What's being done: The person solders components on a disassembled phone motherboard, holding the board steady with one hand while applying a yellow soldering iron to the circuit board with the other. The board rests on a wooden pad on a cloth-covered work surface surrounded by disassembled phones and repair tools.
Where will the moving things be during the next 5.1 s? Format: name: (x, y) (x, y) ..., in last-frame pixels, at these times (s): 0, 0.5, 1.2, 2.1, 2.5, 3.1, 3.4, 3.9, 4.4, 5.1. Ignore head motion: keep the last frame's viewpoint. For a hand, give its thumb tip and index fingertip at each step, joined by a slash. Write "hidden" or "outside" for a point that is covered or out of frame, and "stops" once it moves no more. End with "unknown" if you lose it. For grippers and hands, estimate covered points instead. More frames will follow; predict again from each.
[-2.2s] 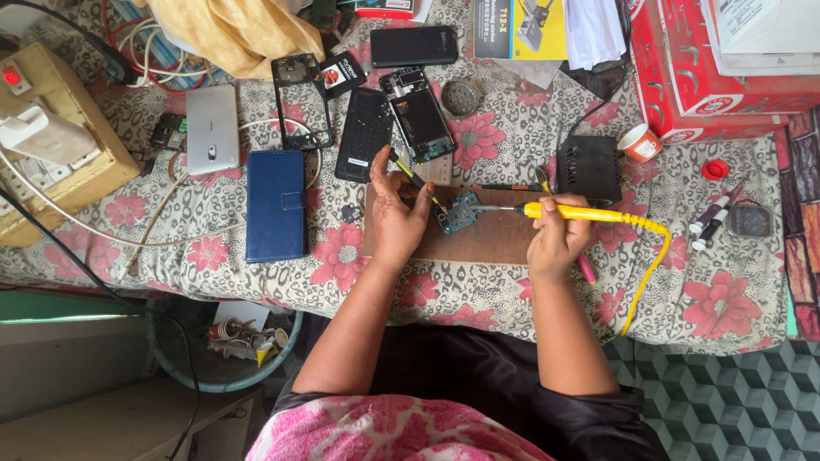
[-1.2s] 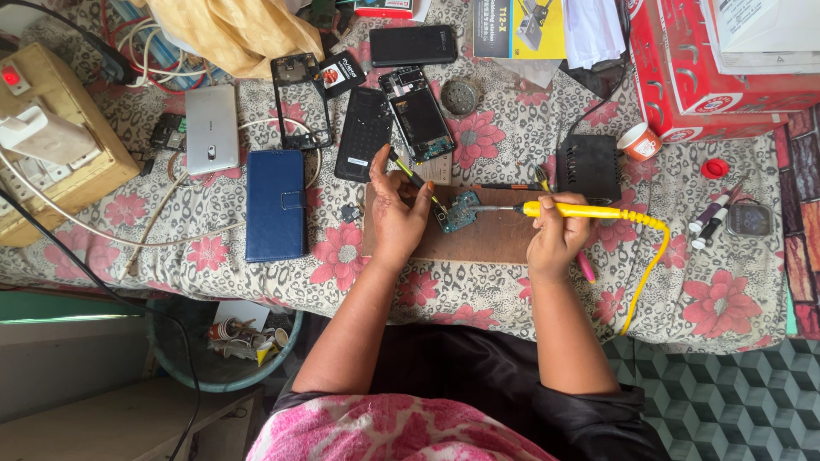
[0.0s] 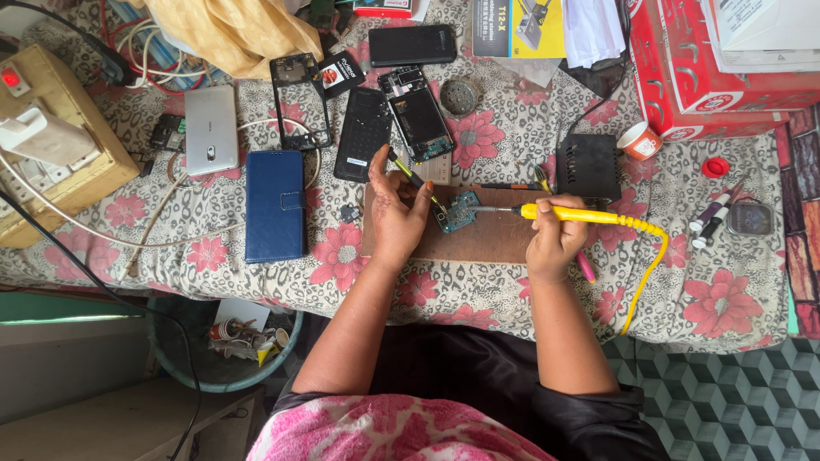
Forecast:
yellow soldering iron: (565, 214) (565, 214) (569, 211) (569, 210) (571, 210) (567, 219) (567, 220) (566, 224) (569, 236) (563, 236)
thin yellow-green and black hand tool: (415, 179) (415, 179) (415, 179) (416, 180) (416, 179) (415, 187) (416, 190) (414, 195) (414, 200) (411, 203)
left hand: (430, 182)/(380, 138) (431, 182)/(381, 138) (431, 183)/(381, 138) (432, 182)/(383, 137) (434, 182)/(384, 138) (425, 191)/(375, 153) (426, 196)/(375, 159) (423, 197)/(371, 166) (428, 204)/(375, 177) (426, 210)/(370, 181)
right hand: (544, 201)/(546, 204) (545, 200)/(548, 202) (552, 201)/(554, 204) (551, 199)/(551, 201) (552, 198)/(552, 201) (546, 207)/(547, 210) (549, 209)/(551, 211) (546, 213)/(547, 215) (553, 226)/(552, 222) (547, 226)/(548, 222)

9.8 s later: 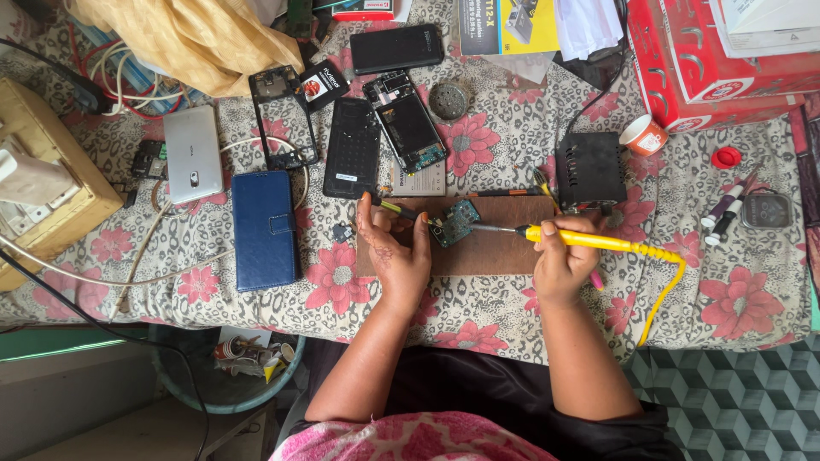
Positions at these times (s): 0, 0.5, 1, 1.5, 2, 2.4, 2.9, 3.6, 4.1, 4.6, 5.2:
yellow soldering iron: (570, 237) (569, 241) (569, 240) (570, 238) (578, 232) (575, 232) (575, 233) (568, 248) (565, 255) (571, 242) (579, 233)
right hand: (549, 226)/(554, 226) (546, 230)/(551, 229) (548, 229)/(552, 227) (549, 227)/(553, 226) (563, 223)/(567, 223) (559, 221)/(563, 223) (556, 222)/(562, 224) (547, 236)/(555, 235) (542, 242)/(549, 239) (553, 230)/(559, 228) (565, 223)/(569, 222)

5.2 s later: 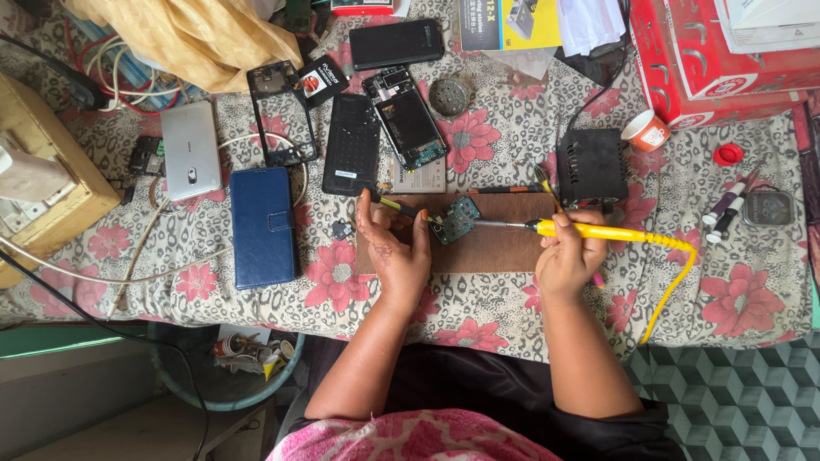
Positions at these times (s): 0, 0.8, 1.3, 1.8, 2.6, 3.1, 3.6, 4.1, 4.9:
yellow soldering iron: (579, 230) (576, 229) (576, 230) (573, 236) (563, 256) (574, 235) (581, 230) (579, 231) (572, 243)
right hand: (565, 220)/(569, 220) (562, 219)/(565, 220) (560, 219)/(563, 220) (555, 222)/(561, 222) (539, 241)/(548, 239) (556, 222)/(560, 223) (568, 217)/(571, 219) (564, 218)/(567, 220) (554, 228)/(560, 227)

